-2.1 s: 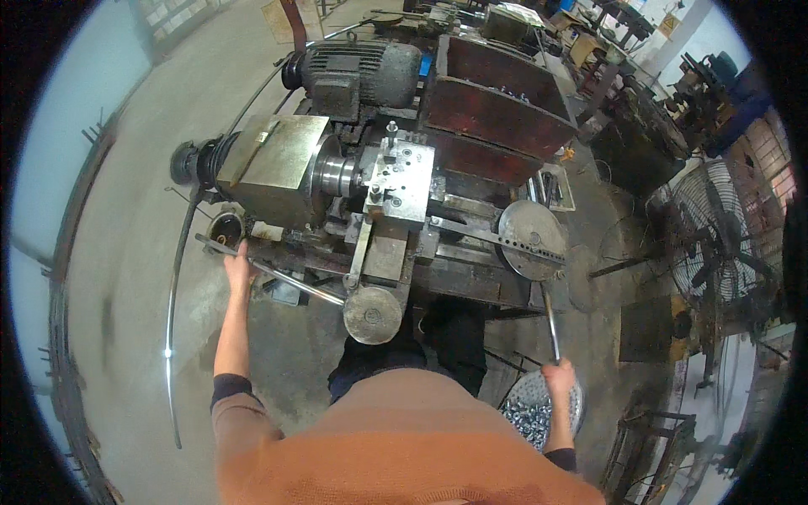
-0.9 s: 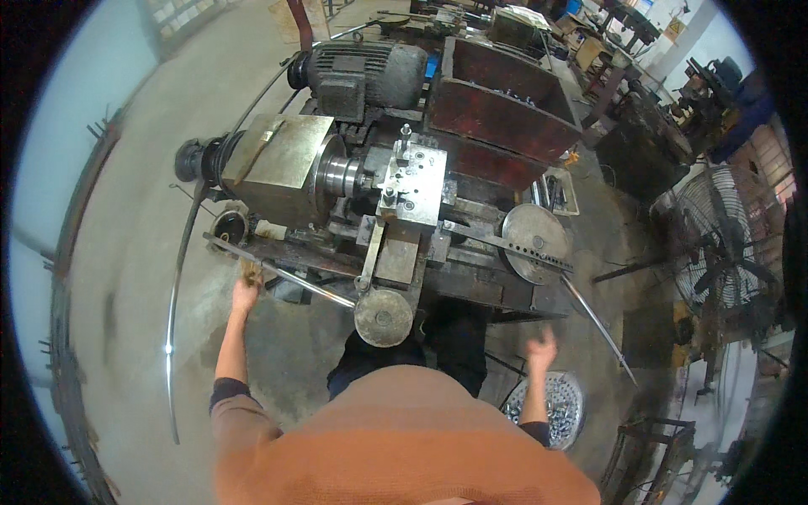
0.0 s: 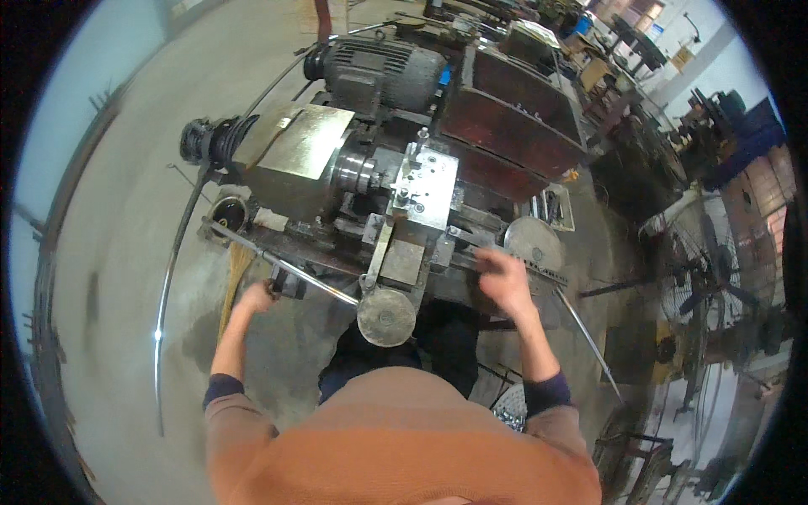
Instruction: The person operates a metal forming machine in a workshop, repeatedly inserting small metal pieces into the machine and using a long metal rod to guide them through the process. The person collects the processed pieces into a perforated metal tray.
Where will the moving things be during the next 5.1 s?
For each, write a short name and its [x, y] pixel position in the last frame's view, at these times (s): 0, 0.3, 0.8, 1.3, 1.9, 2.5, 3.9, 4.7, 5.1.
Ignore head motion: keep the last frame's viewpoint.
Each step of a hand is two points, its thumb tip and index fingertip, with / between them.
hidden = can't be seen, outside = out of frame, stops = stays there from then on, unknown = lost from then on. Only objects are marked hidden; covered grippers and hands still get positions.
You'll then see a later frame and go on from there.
long curved metal clamping lever: [170, 259] [170, 259] [203, 242] [210, 211] [209, 224] [209, 224] [201, 271] [163, 264] [165, 251]
small cylindrical metal piece: [377, 179] [385, 176] [380, 178] [507, 96] hidden hidden hidden hidden hidden
small cylindrical metal piece: hidden hidden hidden hidden hidden [513, 414] [378, 176] [386, 178] [386, 178]
left hand: [276, 296]/[272, 285] [162, 250]/[161, 243] [208, 297]/[199, 307] [209, 271]/[209, 272] [193, 259]/[195, 247] [194, 257]/[196, 254] [212, 316]/[199, 313] [154, 296]/[154, 295] [154, 298]/[152, 291]
right hand: [484, 276]/[479, 255] [385, 194]/[384, 187] [383, 196]/[387, 189] [506, 113]/[509, 90] [549, 391]/[556, 382] [515, 410]/[517, 414] [381, 183]/[386, 180] [398, 172]/[396, 167] [521, 229]/[517, 219]

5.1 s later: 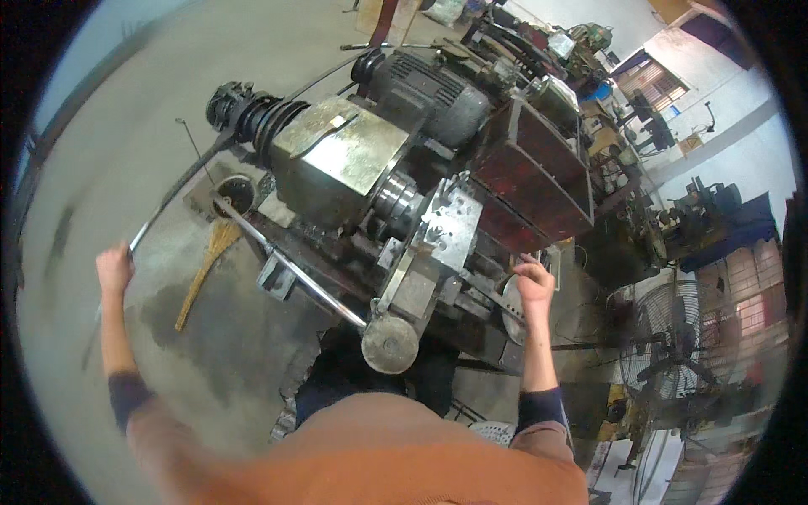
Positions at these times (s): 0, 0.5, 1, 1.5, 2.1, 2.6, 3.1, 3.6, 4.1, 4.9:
long curved metal clamping lever: [153, 218] [173, 214] [173, 214] [173, 214] [173, 214] [173, 214] [173, 214] [173, 214] [147, 212] [203, 221]
long steel feed lever with disc: [567, 423] [552, 386] [537, 401] [509, 390] [546, 385] [554, 394] stops
left hand: [127, 265]/[127, 258] [170, 241]/[168, 231] [249, 270]/[250, 261] [238, 214]/[237, 222] [246, 220]/[245, 229] [267, 267]/[259, 259] [265, 282]/[256, 275] [185, 247]/[180, 228] [132, 239]/[127, 237] [182, 279]/[174, 271]
right hand: [519, 278]/[517, 269] [539, 382]/[551, 372] [528, 401]/[533, 399] [488, 414]/[495, 413] [539, 389]/[554, 378] [480, 395]/[493, 385] [486, 372]/[488, 360] [427, 229]/[421, 206] [404, 218]/[403, 212] [411, 215]/[415, 211]

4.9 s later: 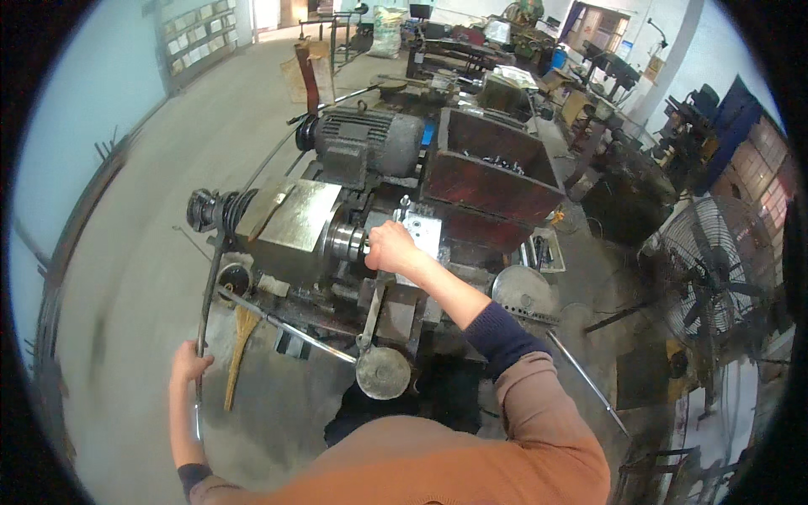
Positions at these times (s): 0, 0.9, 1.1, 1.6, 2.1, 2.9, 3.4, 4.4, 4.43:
long curved metal clamping lever: [206, 307] [183, 312] stops
small cylindrical metal piece: hidden hidden hidden hidden [505, 456] [399, 252] [366, 243] stops
left hand: [209, 358]/[202, 353] [208, 337]/[210, 331] [202, 343]/[204, 336] [464, 442]/[486, 420] [396, 374]/[422, 349] [193, 375]/[185, 357] [191, 371]/[181, 358] [247, 344]/[239, 345] [262, 347]/[254, 344]
right hand: [377, 254]/[382, 249] [538, 295]/[544, 276] [560, 397]/[562, 392] [509, 457]/[515, 455] [509, 455]/[514, 455] [418, 286]/[401, 268] [369, 252]/[370, 249] [481, 271]/[480, 264] [494, 280]/[493, 274]

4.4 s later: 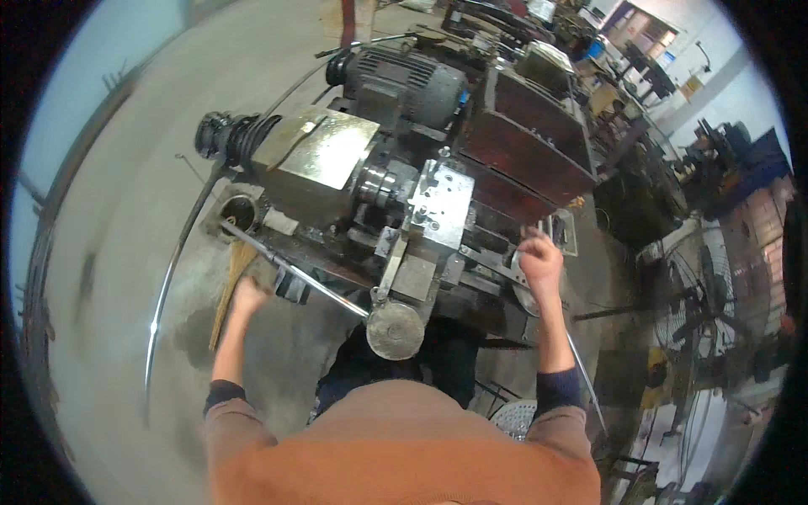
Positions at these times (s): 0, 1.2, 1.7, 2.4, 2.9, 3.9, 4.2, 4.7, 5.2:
long curved metal clamping lever: [178, 249] [178, 249] [178, 249] [178, 249] [178, 249] [209, 257] [215, 225] [234, 213] [266, 246]
long steel feed lever with disc: [583, 369] [534, 370] [570, 363] [584, 370] stops
small cylindrical metal piece: [400, 192] [400, 192] [400, 192] [400, 192] [400, 192] [395, 188] [421, 175] hidden hidden
left hand: [261, 286]/[252, 282] [260, 232]/[257, 234] [260, 234]/[260, 241] [291, 282]/[281, 283] [275, 288]/[269, 276] [215, 296]/[201, 296] [213, 280]/[208, 276] [220, 265]/[219, 263] [196, 251]/[197, 243]
right hand: [521, 253]/[521, 247] [516, 410]/[518, 406] [568, 382]/[579, 376] [487, 376]/[490, 366] [505, 281]/[506, 263] [394, 205]/[397, 200] [427, 187]/[429, 176] [531, 166]/[532, 144] [536, 422]/[538, 424]

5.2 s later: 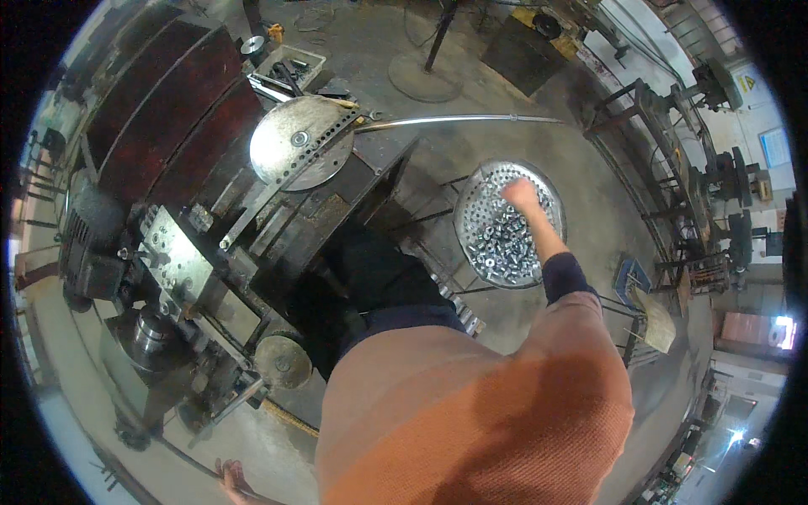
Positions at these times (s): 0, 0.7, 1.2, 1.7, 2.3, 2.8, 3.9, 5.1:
long curved metal clamping lever: [183, 457] [183, 457] [183, 457] [183, 457] [183, 457] [183, 457] [233, 478] [207, 479]
small cylindrical metal piece: hidden hidden hidden [474, 209] [253, 319] [232, 342] [163, 300] [162, 311]
left hand: [224, 467]/[219, 460] [220, 464]/[215, 456] [220, 464]/[216, 455] [226, 466]/[220, 460] [233, 334]/[268, 326] [227, 346]/[247, 346] [276, 472]/[279, 482] [256, 399]/[246, 404]
right hand: [498, 190]/[502, 186] [490, 235]/[487, 228] [482, 227]/[484, 218] [474, 208]/[477, 204] [307, 339]/[268, 322] [280, 347]/[246, 356] [173, 301]/[170, 298] [259, 193]/[249, 189]

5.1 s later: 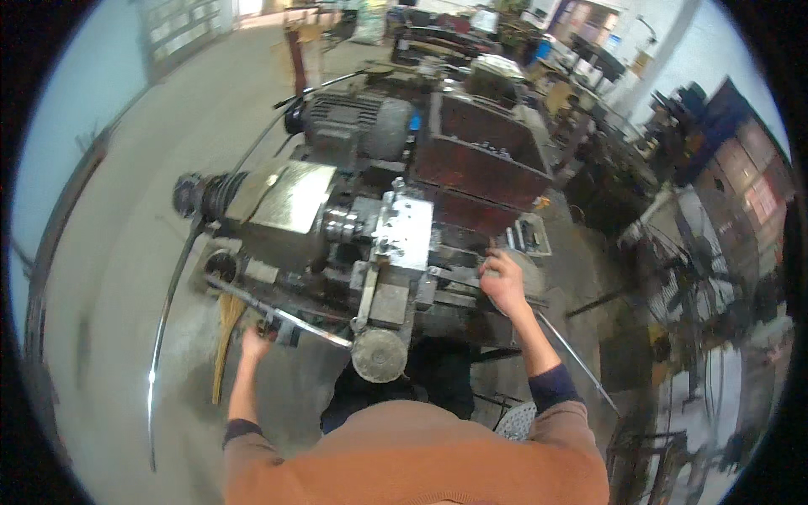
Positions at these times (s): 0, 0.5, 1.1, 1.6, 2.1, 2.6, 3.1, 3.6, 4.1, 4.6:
long curved metal clamping lever: [172, 288] [172, 288] [172, 288] [172, 288] [172, 288] [172, 288] [172, 288] [181, 291] [179, 315] [199, 301]
long steel feed lever with disc: [577, 357] [578, 362] [530, 380] [539, 372] [584, 350] [580, 363] stops
small cylindrical metal piece: [364, 229] [364, 229] [364, 229] [364, 229] [364, 229] [364, 229] [364, 229] [367, 228] [355, 225] [390, 201]
left hand: [268, 330]/[256, 320] [248, 323]/[248, 313] [245, 277]/[240, 280] [229, 282]/[232, 284] [233, 282]/[239, 290] [273, 329]/[261, 323] [278, 329]/[269, 325] [182, 307]/[178, 298] [172, 327]/[174, 343] [210, 326]/[210, 325]
right hand: [486, 279]/[484, 271] [570, 369]/[575, 364] [517, 417]/[519, 415] [525, 410]/[538, 400] [571, 358]/[585, 345] [491, 372]/[500, 355] [503, 346]/[503, 331] [377, 240]/[373, 229] [359, 239]/[361, 233] [395, 211]/[399, 206]

